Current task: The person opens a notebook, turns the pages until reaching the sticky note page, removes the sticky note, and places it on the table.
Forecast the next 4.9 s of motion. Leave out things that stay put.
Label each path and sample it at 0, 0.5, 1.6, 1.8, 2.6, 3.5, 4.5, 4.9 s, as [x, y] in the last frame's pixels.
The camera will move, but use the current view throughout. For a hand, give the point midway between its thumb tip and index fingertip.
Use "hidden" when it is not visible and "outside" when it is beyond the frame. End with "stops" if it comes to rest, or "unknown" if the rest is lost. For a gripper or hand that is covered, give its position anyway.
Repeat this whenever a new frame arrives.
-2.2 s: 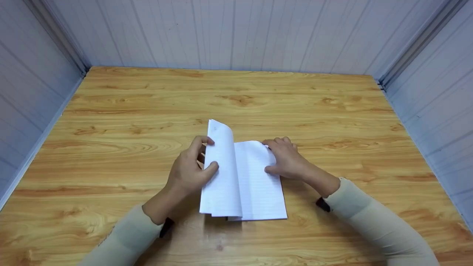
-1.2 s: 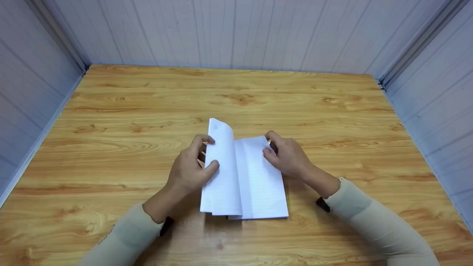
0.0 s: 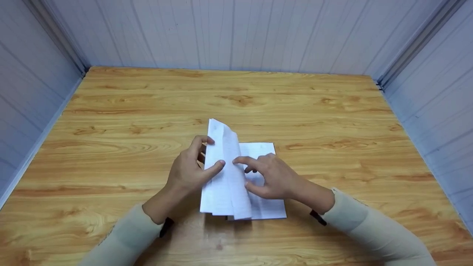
right hand: [237, 172] [238, 171] [260, 156] [262, 156] [262, 156] [262, 150] [266, 146] [257, 149]

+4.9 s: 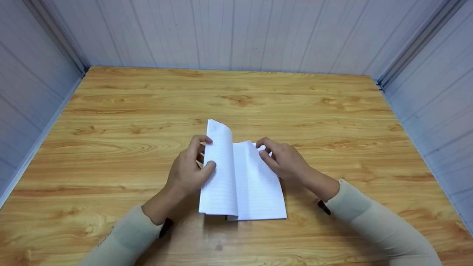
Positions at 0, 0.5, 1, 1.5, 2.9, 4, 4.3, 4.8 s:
right hand: [256, 149] [245, 163] [239, 167] [234, 171] [259, 157] stops

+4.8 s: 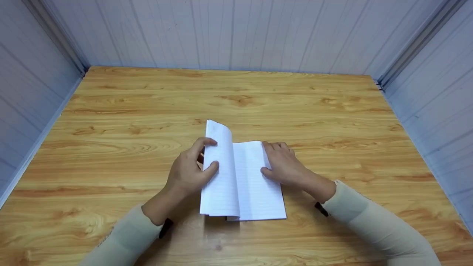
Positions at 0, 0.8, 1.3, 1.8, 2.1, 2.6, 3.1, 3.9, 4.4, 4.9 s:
right hand: [261, 154] [258, 154] [258, 144] [260, 145] [262, 144] [254, 150] [242, 162] [240, 169] [251, 161] [259, 155]

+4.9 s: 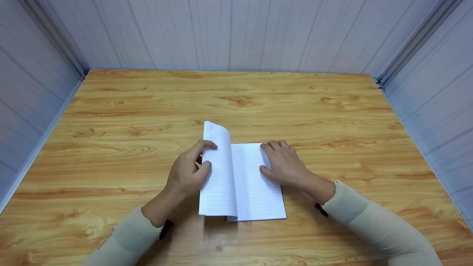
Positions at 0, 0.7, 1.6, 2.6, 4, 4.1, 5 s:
right hand: [258, 155] [260, 155] [259, 155] [261, 149] [244, 162] [242, 166] [239, 172]

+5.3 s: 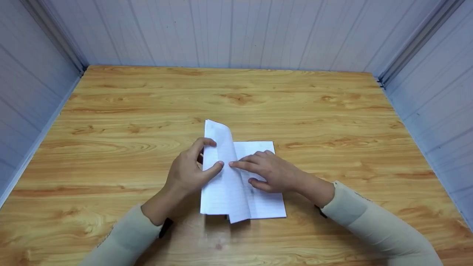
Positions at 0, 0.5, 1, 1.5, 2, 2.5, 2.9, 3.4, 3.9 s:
right hand: [238, 172] [239, 167] [255, 155] [260, 153] [260, 153] [259, 152] [258, 152] [258, 149] [263, 142]

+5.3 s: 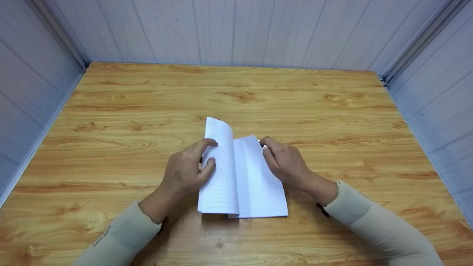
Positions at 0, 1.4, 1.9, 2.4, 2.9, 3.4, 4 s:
right hand: [260, 146] [241, 167] [239, 170] [252, 156] [257, 151] [259, 151] [261, 152]

